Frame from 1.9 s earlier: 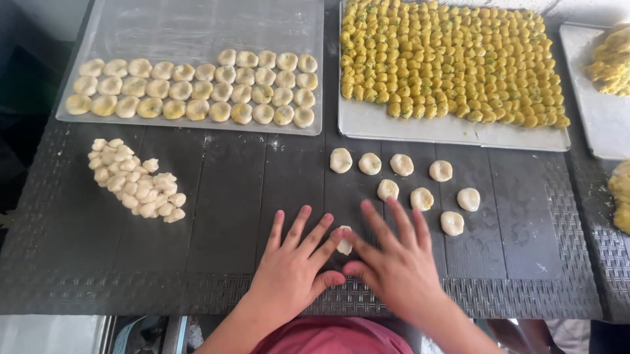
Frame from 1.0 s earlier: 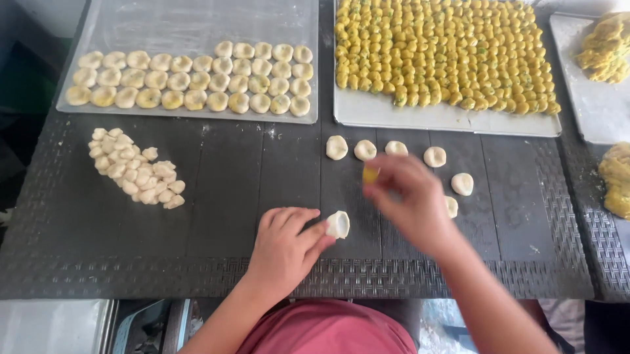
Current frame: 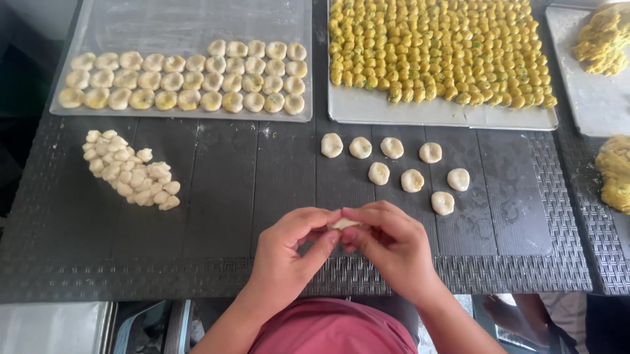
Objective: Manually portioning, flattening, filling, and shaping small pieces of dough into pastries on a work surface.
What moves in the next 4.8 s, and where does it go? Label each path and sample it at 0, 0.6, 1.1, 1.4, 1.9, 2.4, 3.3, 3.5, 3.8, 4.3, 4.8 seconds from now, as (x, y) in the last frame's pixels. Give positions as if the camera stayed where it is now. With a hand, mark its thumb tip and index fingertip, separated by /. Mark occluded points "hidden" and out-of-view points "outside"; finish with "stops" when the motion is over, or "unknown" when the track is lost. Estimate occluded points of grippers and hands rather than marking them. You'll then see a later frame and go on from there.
white dough piece: (344, 224) (327, 220) (334, 227) (335, 233) (335, 234) (333, 241) (297, 150) stops
white dough piece: hidden hidden hidden hidden hidden hidden (354, 211) (338, 215) (345, 223) stops
left hand: (337, 236)/(341, 218) (325, 228)/(327, 219) (331, 229)/(333, 218) (311, 234)/(328, 215) (285, 227)/(298, 223) (180, 202)/(179, 190) (270, 202)/(269, 197) (297, 209)/(302, 195) (343, 265)/(338, 218) (348, 271)/(350, 228) (346, 245)/(344, 216)
right hand: (348, 234)/(343, 215) (334, 231)/(326, 211) (334, 232)/(336, 213) (334, 229)/(340, 203) (330, 237)/(335, 209) (333, 247)/(329, 237) (345, 221)/(345, 208) (336, 217)/(326, 191) (344, 270)/(346, 228) (391, 101)/(408, 94) (395, 98)/(395, 99)

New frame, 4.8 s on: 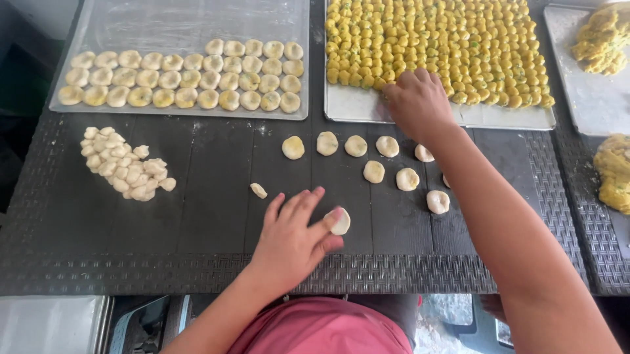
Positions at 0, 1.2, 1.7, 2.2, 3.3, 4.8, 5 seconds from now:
white dough piece: (339, 221) (339, 221) (338, 228) (341, 208) (339, 211) (325, 225) (328, 228)
left hand: (340, 242)/(339, 214) (336, 210)/(335, 211) (335, 229)/(341, 221) (335, 213)/(333, 184) (338, 218)/(337, 201) (297, 222)/(309, 203) (313, 217)/(315, 207)
right hand: (392, 97)/(393, 98) (338, 233)/(343, 219) (350, 229)/(344, 221) (345, 215)/(346, 199) (351, 211)/(332, 205) (317, 227)/(322, 195) (322, 219)/(325, 199)

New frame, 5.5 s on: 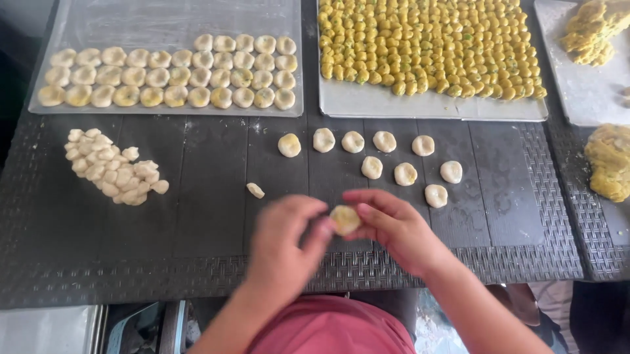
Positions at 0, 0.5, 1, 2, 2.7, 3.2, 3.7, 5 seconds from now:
white dough piece: (344, 219) (338, 165) stops
white dough piece: (255, 190) (289, 198) (329, 209) (331, 218) (333, 221) (334, 227) (339, 201) (324, 220)
yellow filling ball: hidden hidden hidden (399, 91) (331, 223) hidden hidden hidden
left hand: (328, 224)/(322, 208) (289, 206)/(289, 197) (305, 219)/(310, 195) (334, 259)/(337, 220) (324, 212)/(327, 214) (326, 230)/(332, 218) (348, 218)/(342, 194) (299, 228)/(317, 209)
right hand: (360, 209)/(344, 197) (346, 176)/(346, 155) (328, 207)/(326, 198) (395, 101)/(402, 92) (339, 238)/(335, 221) (342, 230)/(337, 218) (344, 202)/(339, 196) (320, 221)/(324, 197)

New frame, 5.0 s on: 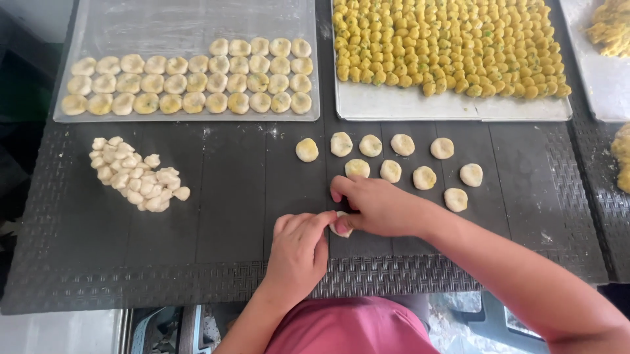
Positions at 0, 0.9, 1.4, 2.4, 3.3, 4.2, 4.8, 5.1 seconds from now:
white dough piece: (341, 225) (269, 144) stops
white dough piece: (182, 193) (196, 193) (249, 203) (347, 223) (351, 222) (353, 216) (345, 229) (339, 231)
yellow filling ball: hidden hidden hidden (400, 143) (354, 221) hidden hidden hidden
left hand: (318, 235)/(336, 217) (197, 195)/(200, 192) (353, 254)/(346, 211) (354, 255)/(351, 217) (348, 230)/(345, 226) (367, 240)/(360, 205) (343, 229)/(340, 222) (320, 226)/(326, 205)
right hand: (338, 227)/(342, 202) (264, 187)/(267, 178) (347, 248)/(342, 221) (399, 150)/(398, 133) (354, 226)/(353, 197) (358, 211)/(355, 211) (355, 233)/(353, 209) (333, 226)/(336, 201)

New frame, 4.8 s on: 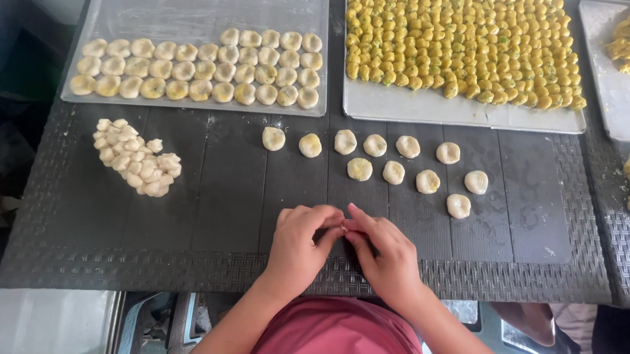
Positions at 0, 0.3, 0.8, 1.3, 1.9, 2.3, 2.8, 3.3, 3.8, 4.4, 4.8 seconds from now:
white dough piece: (344, 228) (338, 229) (340, 231) (336, 220) (231, 138) stops
white dough piece: hidden hidden hidden hidden (172, 163) (329, 217) (332, 214) (340, 212) (336, 221) stops
left hand: (342, 228)/(339, 221) (318, 223)/(325, 202) (317, 226)/(328, 218) (326, 220)/(327, 221) (169, 171)/(172, 165) (323, 227)/(328, 193) (320, 220)/(327, 207) (282, 212)/(291, 195) (341, 261)/(334, 213) (341, 262)/(334, 220) (341, 267)/(339, 234)
right hand: (353, 232)/(353, 208) (332, 224)/(336, 200) (339, 232)/(340, 208) (377, 229)/(387, 201) (361, 235)/(358, 222) (332, 234)/(327, 202) (339, 220)/(338, 212) (348, 213)/(337, 195) (337, 251)/(333, 214) (382, 86)/(395, 81) (397, 91)/(403, 76)

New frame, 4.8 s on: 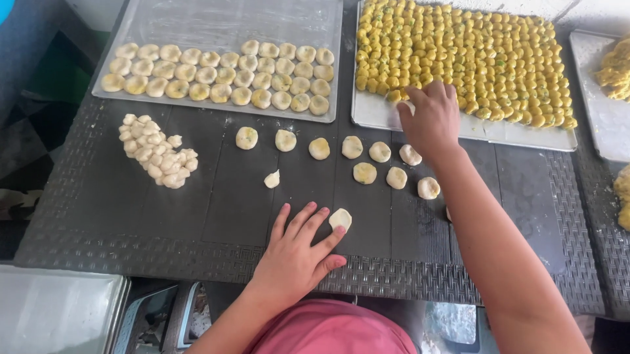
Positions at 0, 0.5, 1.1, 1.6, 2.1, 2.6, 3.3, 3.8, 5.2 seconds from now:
white dough piece: (341, 220) (342, 223) (338, 225) (363, 225) (353, 210) (347, 221) (346, 226) (338, 211) (330, 179)
white dough piece: (272, 179) (272, 179) (272, 179) (272, 179) (272, 179) (272, 179) (272, 179) (278, 187) (357, 226)
left hand: (345, 261)/(344, 231) (339, 221)/(337, 220) (335, 228)/(335, 220) (355, 233)/(360, 220) (353, 215)/(350, 205) (344, 222)/(345, 211) (328, 222)/(341, 209) (280, 194)/(285, 177) (354, 253)/(353, 234)
right hand: (401, 104)/(407, 90) (367, 182)/(368, 169) (347, 226)/(342, 215) (367, 238)/(366, 220) (357, 231)/(350, 205) (349, 219)/(348, 200) (344, 236)/(349, 204) (344, 220)/(345, 213) (398, 101)/(407, 93)

